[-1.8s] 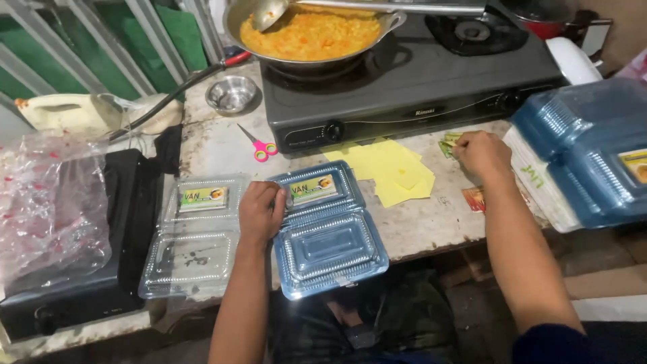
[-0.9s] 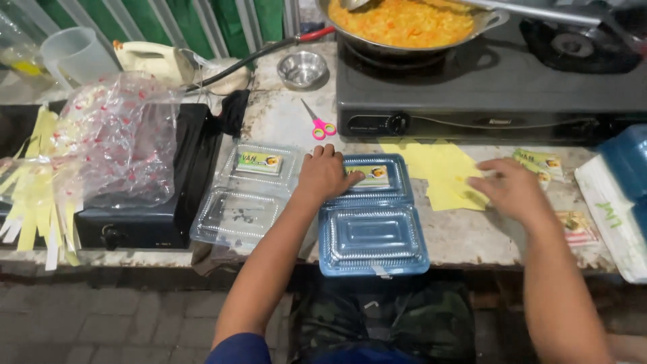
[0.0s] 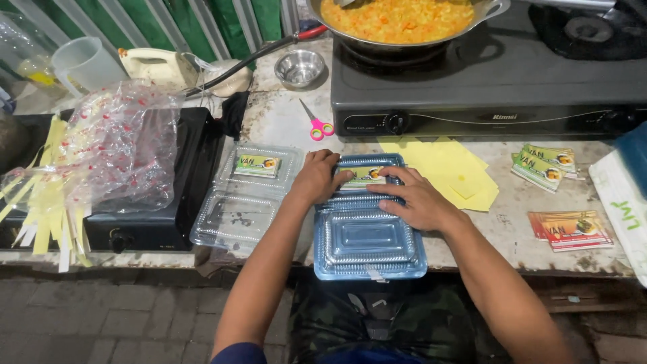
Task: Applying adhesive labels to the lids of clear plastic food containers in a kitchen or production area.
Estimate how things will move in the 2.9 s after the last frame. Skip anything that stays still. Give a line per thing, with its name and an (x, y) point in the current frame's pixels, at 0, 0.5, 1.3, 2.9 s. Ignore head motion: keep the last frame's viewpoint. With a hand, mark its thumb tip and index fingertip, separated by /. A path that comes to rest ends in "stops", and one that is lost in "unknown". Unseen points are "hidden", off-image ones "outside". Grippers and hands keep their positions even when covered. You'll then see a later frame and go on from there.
left hand: (353, 172)/(338, 158) (353, 169)/(341, 161) (353, 161)/(340, 156) (333, 199)/(328, 188)
right hand: (381, 204)/(369, 189) (397, 192)/(401, 168) (397, 193)/(408, 165) (422, 190)/(394, 193)

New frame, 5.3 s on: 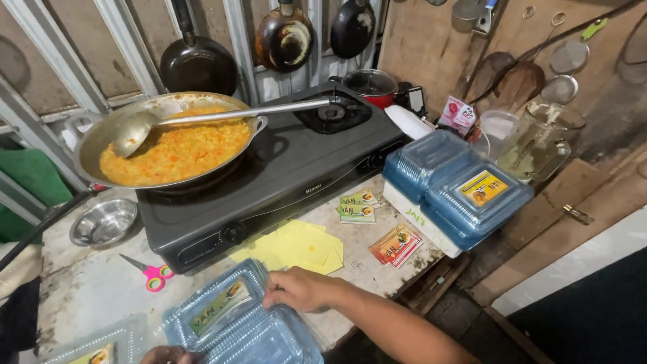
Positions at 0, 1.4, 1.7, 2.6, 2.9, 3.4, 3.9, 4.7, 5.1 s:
clear clamshell container with label: (241, 329) outside outside outside outside outside (73, 339) stops
green VAN sticker label: hidden hidden hidden (351, 208) (353, 211) (301, 245) (198, 248) (213, 251) (210, 261)
left hand: (192, 350)/(172, 343) outside outside outside outside outside/(96, 363) (218, 275)/(213, 269) (216, 279)/(215, 274) (220, 284)/(220, 282)
right hand: (265, 301)/(271, 301) (281, 336)/(267, 322) (327, 314)/(316, 307) (353, 233)/(355, 203) (364, 225)/(363, 213) (308, 254)/(304, 240) (229, 259)/(230, 247) (229, 276)/(226, 271) (230, 282)/(227, 280)

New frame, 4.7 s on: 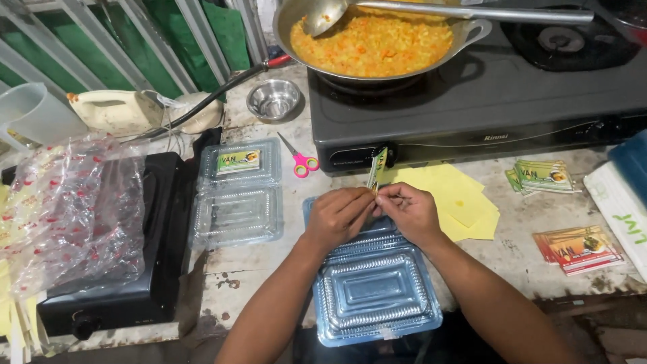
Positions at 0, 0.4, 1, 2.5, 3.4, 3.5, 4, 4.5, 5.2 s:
green VAN sticker label: (377, 170) (369, 178) (376, 177) (385, 176) (379, 177) (379, 177) (376, 177) (377, 176) (373, 208)
left hand: (376, 201)/(378, 197) (375, 207)/(376, 205) (377, 208)/(381, 206) (371, 200)/(374, 202) (368, 200)/(370, 202) (368, 200)/(369, 203) (367, 201)/(368, 203) (366, 201)/(369, 201) (350, 214)/(350, 215)
right hand: (379, 200)/(377, 194) (375, 206)/(373, 203) (381, 206)/(377, 204) (379, 202)/(375, 197) (374, 206)/(371, 200) (372, 208)/(371, 200) (373, 207)/(370, 201) (375, 205)/(371, 202) (435, 178)/(436, 183)

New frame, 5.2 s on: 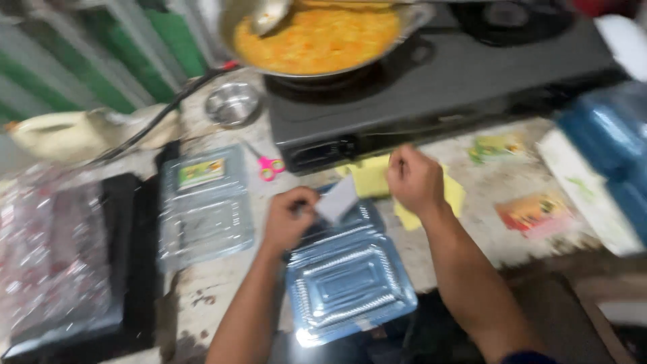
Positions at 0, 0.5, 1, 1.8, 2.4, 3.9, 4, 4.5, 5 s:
green VAN sticker label: (337, 199) (323, 212) (344, 198) (329, 200) (328, 210) stops
left hand: (315, 209)/(315, 209) (313, 225)/(316, 221) (324, 229)/(302, 212) (307, 219)/(298, 213) (307, 226)/(295, 215) (303, 230)/(304, 212) (303, 231)/(299, 209) (300, 222)/(276, 200) (311, 200)/(291, 199)
right hand: (394, 161)/(396, 166) (379, 231)/(382, 191) (359, 214)/(359, 197) (346, 205)/(347, 178) (346, 212)/(346, 182) (347, 213)/(341, 196) (348, 214)/(343, 192) (363, 200)/(372, 172) (354, 210)/(357, 179)

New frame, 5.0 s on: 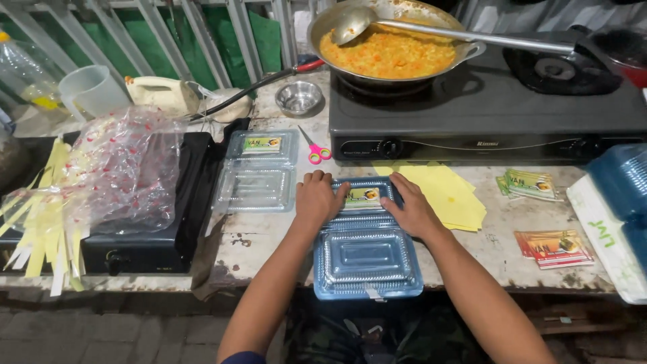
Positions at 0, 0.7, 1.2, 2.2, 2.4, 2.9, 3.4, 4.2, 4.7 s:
clear clamshell container: (365, 233) (365, 233) (365, 233) (364, 239) (366, 237) (370, 226) (366, 240) (357, 238) (334, 215)
green VAN sticker label: (362, 198) (362, 198) (362, 198) (361, 204) (365, 204) (360, 198) hidden hidden (335, 195)
left hand: (348, 185)/(330, 182) (354, 187)/(338, 178) (361, 191)/(348, 174) (388, 173)/(381, 175) (389, 167)/(384, 171) (389, 163)/(382, 158) (385, 239)/(363, 234) (362, 224)/(340, 219) (375, 139)/(359, 147)
right hand: (383, 202)/(391, 178) (382, 201)/(391, 178) (383, 203)/(390, 178) (381, 206)/(403, 165) (382, 203)/(408, 165) (420, 192)/(389, 183) (387, 212)/(384, 192) (386, 220)/(387, 191) (404, 233)/(383, 205)

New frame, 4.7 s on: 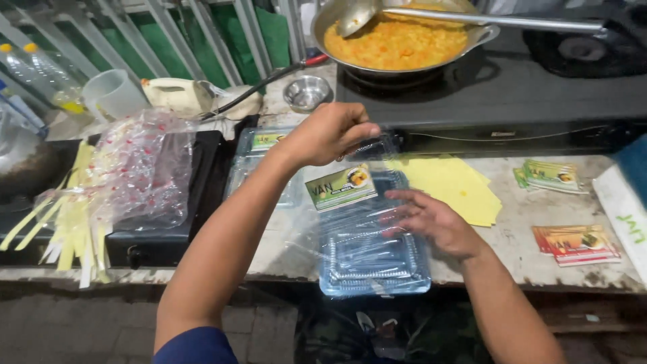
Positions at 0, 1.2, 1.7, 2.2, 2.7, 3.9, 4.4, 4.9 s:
clear clamshell container: (339, 207) (268, 162) stops
green VAN sticker label: (341, 187) (268, 136) (270, 139) stops
green VAN sticker label: hidden (545, 173) (545, 173) (545, 173) (552, 169) (375, 149) (362, 137) (380, 136)
left hand: (378, 129)/(363, 138) (238, 149)/(231, 159) (245, 160)/(238, 162) (361, 240)/(357, 208) (381, 273)/(381, 234) (360, 144)/(360, 134) (376, 159)/(372, 156) (373, 161)/(377, 158)
right hand: (411, 225)/(390, 196) (328, 303)/(315, 243) (392, 277)/(373, 247) (418, 303)/(405, 259) (548, 188)/(556, 164) (396, 148)/(397, 142) (386, 164)/(385, 158) (381, 168)/(384, 163)

